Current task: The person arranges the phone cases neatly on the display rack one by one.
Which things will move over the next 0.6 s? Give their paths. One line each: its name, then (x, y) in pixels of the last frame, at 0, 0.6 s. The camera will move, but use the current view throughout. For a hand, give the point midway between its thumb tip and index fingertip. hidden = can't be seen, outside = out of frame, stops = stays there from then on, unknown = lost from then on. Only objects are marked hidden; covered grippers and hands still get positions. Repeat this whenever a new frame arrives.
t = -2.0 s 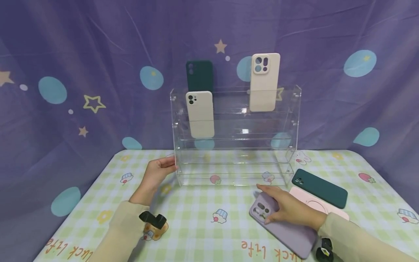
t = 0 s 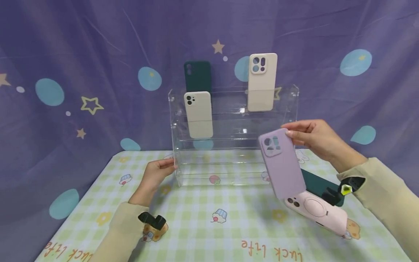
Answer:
lavender phone case: (282, 164) (278, 96)
right hand: (280, 130) (290, 65)

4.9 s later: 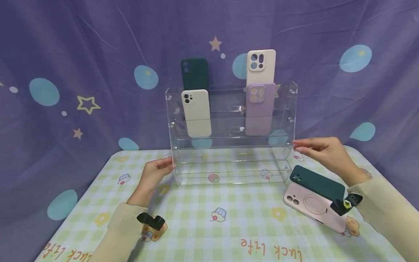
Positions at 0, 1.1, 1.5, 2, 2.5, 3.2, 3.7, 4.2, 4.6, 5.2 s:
pink phone case with ring stand: (315, 207) (315, 207) (315, 209) (321, 207) (322, 204) (275, 155) (238, 129) (211, 121) (200, 122) (194, 130)
right hand: (291, 146) (286, 191) (287, 191) (294, 178) (296, 173) (273, 126) (241, 102) (217, 98) (206, 100) (196, 110)

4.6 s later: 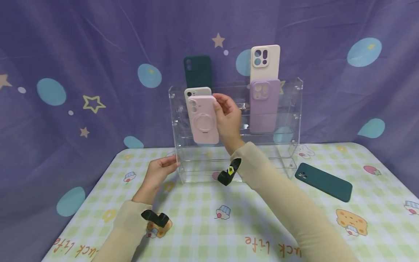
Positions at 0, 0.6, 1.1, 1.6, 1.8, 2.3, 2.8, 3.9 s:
pink phone case with ring stand: (203, 120) (197, 128) (198, 133) (198, 138) (198, 138) (201, 138) stops
right hand: (209, 98) (199, 108) (200, 113) (199, 120) (200, 120) (205, 119) (206, 120) (289, 175)

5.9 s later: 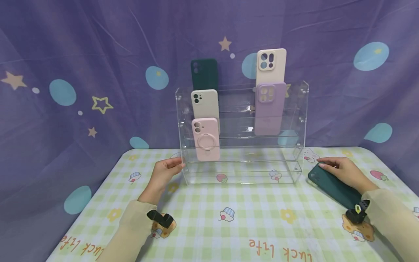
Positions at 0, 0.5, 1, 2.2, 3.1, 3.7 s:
dark green phone case: (336, 187) (346, 184) (344, 163) (274, 116) (269, 131) (265, 138)
right hand: (314, 162) (326, 156) (334, 134) (282, 92) (276, 110) (270, 117)

